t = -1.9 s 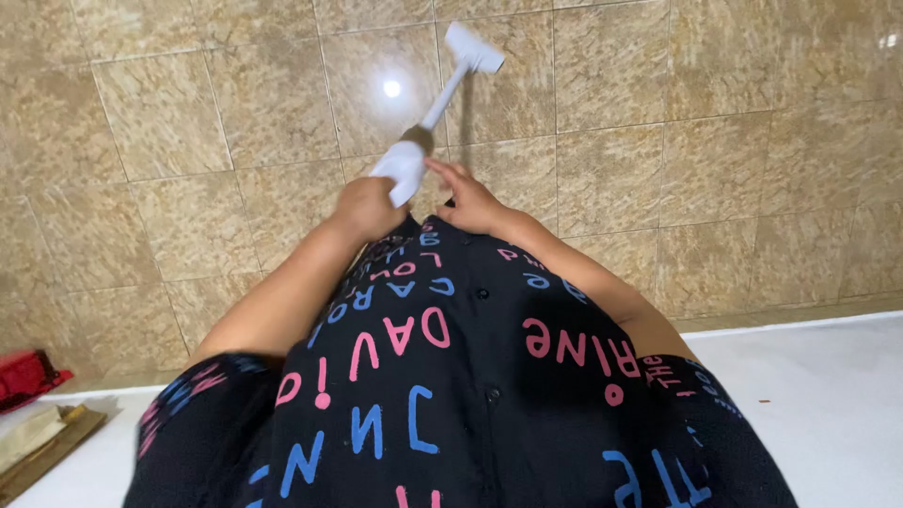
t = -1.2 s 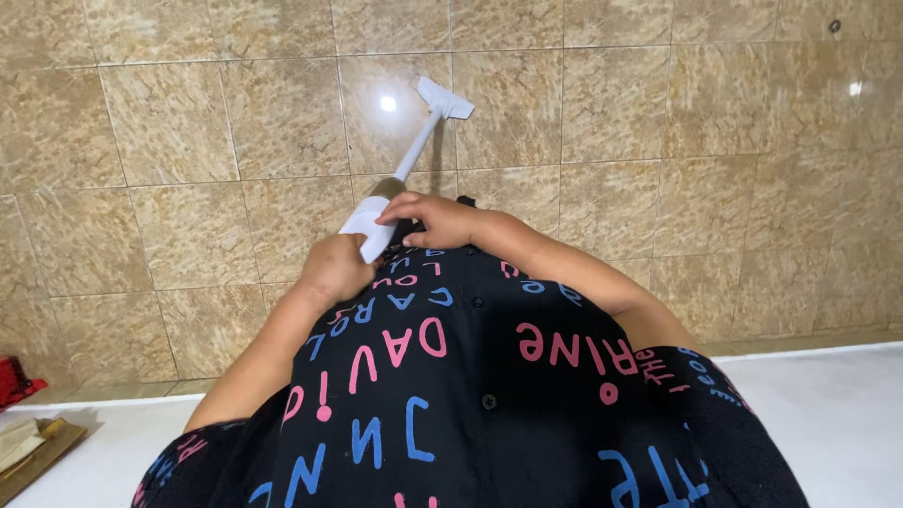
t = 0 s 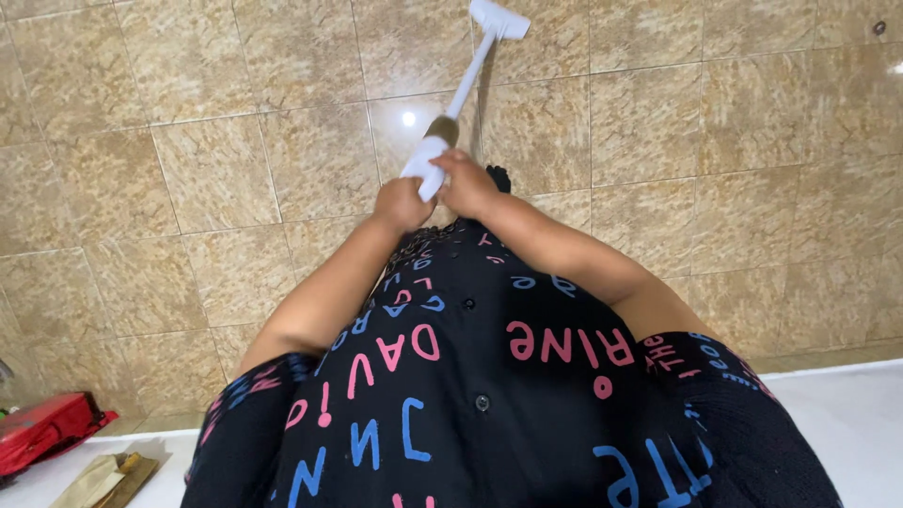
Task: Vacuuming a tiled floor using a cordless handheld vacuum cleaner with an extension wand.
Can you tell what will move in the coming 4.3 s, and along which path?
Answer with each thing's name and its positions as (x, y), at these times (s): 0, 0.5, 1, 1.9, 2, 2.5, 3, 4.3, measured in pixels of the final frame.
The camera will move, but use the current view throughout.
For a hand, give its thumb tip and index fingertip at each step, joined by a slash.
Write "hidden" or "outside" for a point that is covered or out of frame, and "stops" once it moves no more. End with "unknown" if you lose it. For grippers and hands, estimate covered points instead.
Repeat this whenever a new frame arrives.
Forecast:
white cordless stick vacuum: (444, 126) (448, 128) (510, 16) outside outside (509, 84) outside (623, 54)
left hand: (436, 195)/(427, 191) (434, 203)/(419, 204) (502, 98)/(484, 95) (529, 72)/(508, 75) (542, 58)/(521, 55) (474, 169)/(465, 158) (569, 54)/(551, 47) (620, 148)/(608, 149)
right hand: (438, 191)/(431, 161) (442, 178)/(427, 165) (502, 85)/(485, 60) (543, 59)/(524, 18) (550, 50)/outside (506, 152)/(480, 121) (573, 68)/(583, 5) (630, 127)/(611, 119)

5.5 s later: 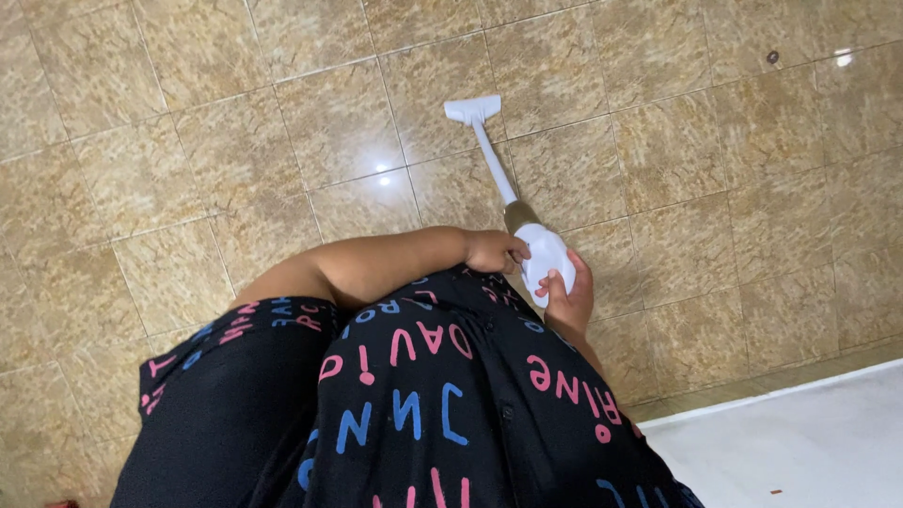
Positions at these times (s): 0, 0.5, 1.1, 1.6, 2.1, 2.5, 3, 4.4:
white cordless stick vacuum: (518, 212) (492, 100) (461, 169) (398, 39) (400, 118) outside (375, 85) outside
left hand: (512, 271)/(529, 253) (486, 243)/(498, 208) (464, 214)/(479, 189) (413, 160)/(417, 127) (413, 167)/(424, 150) (370, 93)/(356, 50) (383, 115)/(395, 99) outside
right hand: (554, 271)/(568, 252) (526, 133)/(531, 115) (513, 215)/(520, 202) (440, 73)/(444, 55) (454, 152)/(456, 138) outside (428, 105)/(431, 88) outside

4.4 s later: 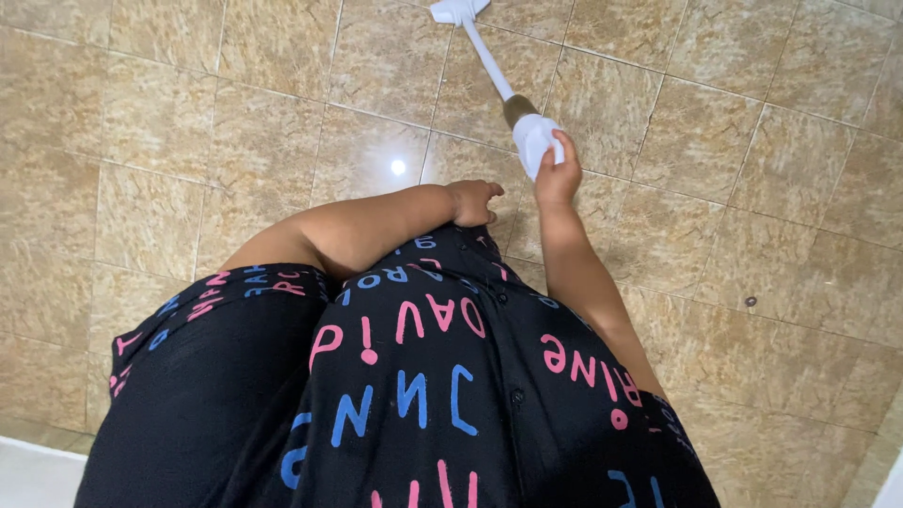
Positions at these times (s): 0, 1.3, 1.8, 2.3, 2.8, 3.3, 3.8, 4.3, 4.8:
white cordless stick vacuum: (516, 107) (577, 242) (560, 134) (477, 132) (411, 82) (220, 171) (261, 65) (233, 159) (274, 98)
left hand: (493, 220)/(500, 191) (518, 234)/(533, 214) (545, 220)/(561, 203) (473, 224)/(467, 182) (398, 145)/(392, 132) (208, 241)/(209, 239) (278, 122)/(271, 127) (213, 231)/(219, 226) (282, 163)/(278, 171)
right hand: (549, 149)/(553, 130) (614, 307)/(622, 292) (575, 179)/(590, 162) (484, 190)/(489, 163) (435, 161)/(439, 147) (432, 159)/(431, 149) (424, 152)/(422, 139) (424, 165)/(423, 153) (391, 158)/(392, 145)

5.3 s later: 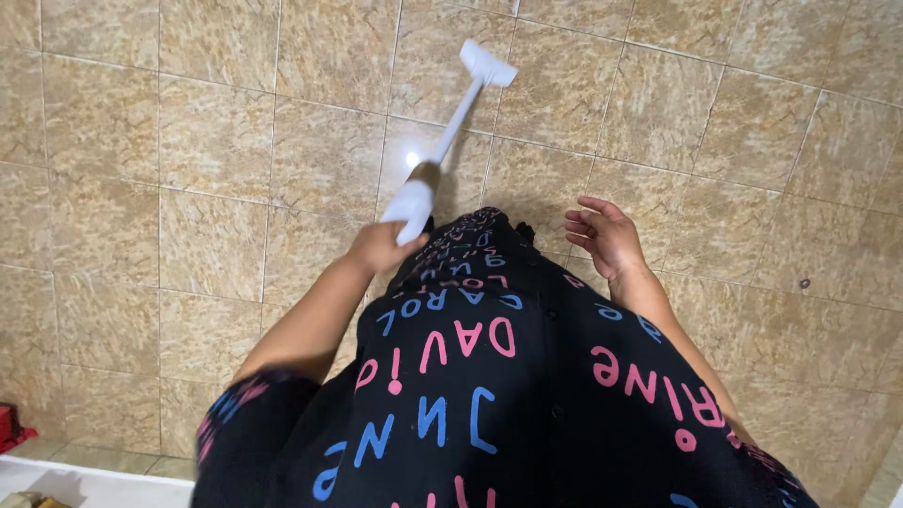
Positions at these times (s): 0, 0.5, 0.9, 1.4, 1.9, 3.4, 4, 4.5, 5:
white cordless stick vacuum: (426, 172) (458, 149) (440, 195) (541, 127) (523, 170) outside (489, 10) outside outside
left hand: (427, 240)/(413, 237) (459, 218)/(441, 212) (440, 261)/(422, 259) (578, 191)/(578, 197) (536, 254)/(558, 235) (530, 25)/(534, 17) (410, 33)/(419, 33) outside outside
right hand: (585, 215)/(579, 202) (592, 207)/(585, 194) (603, 220)/(595, 208) (578, 194)/(578, 170) (559, 220)/(592, 193) outside (537, 73)/(543, 61) outside (519, 35)/(527, 21)

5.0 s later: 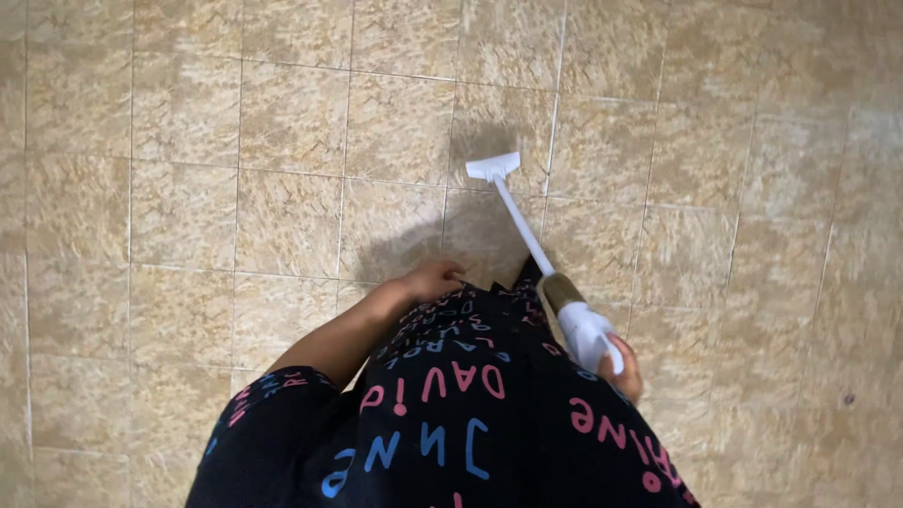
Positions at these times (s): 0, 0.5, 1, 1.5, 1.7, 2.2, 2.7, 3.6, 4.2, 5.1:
white cordless stick vacuum: (557, 286) (538, 62) (677, 166) (632, 31) (669, 91) (644, 89) (636, 127) (579, 63) (566, 65) (492, 127)
left hand: (460, 285)/(463, 270) (518, 199)/(516, 186) (615, 233)/(616, 223) (599, 198)/(597, 192) (602, 221)/(599, 215) (615, 208)/(614, 199) (614, 235)/(610, 222) (575, 134)/(561, 118) (574, 112)/(550, 126) (494, 181)/(478, 191)
right hand: (607, 349)/(612, 336) (569, 96)/(568, 79) (732, 220)/(725, 211) (659, 70)/(661, 53) (714, 133)/(712, 122) (678, 134)/(683, 121) (662, 170)/(666, 159) (683, 159)/(667, 152) (699, 197)/(693, 186) (644, 172)/(641, 159)

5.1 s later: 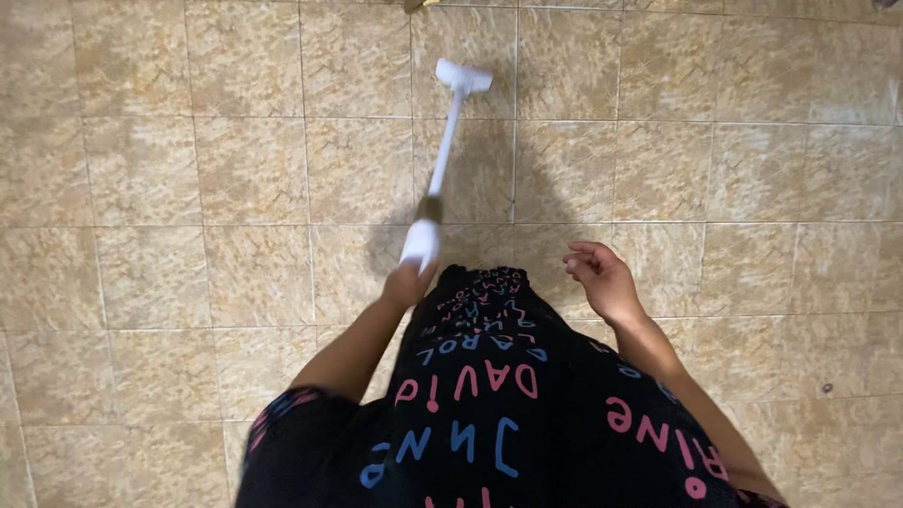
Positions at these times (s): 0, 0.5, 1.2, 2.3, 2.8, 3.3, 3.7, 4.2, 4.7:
white cordless stick vacuum: (430, 206) (467, 169) (566, 160) (609, 181) (648, 145) (634, 196) (615, 186) (550, 317) (498, 381)
left hand: (435, 263)/(424, 266) (482, 220)/(461, 230) (569, 214)/(540, 217) (596, 239)/(576, 245) (665, 206)/(635, 199) (652, 268)/(631, 243) (632, 230)/(607, 230) (562, 363)/(544, 359) (510, 437)/(497, 422)
right hand: (572, 261)/(570, 246) (579, 245)/(574, 232) (659, 225)/(653, 213) (608, 241)/(599, 222) (612, 194)/(609, 170) (606, 238)/(605, 233) (601, 229)/(599, 215) (544, 357)/(538, 347) (492, 415)/(486, 410)

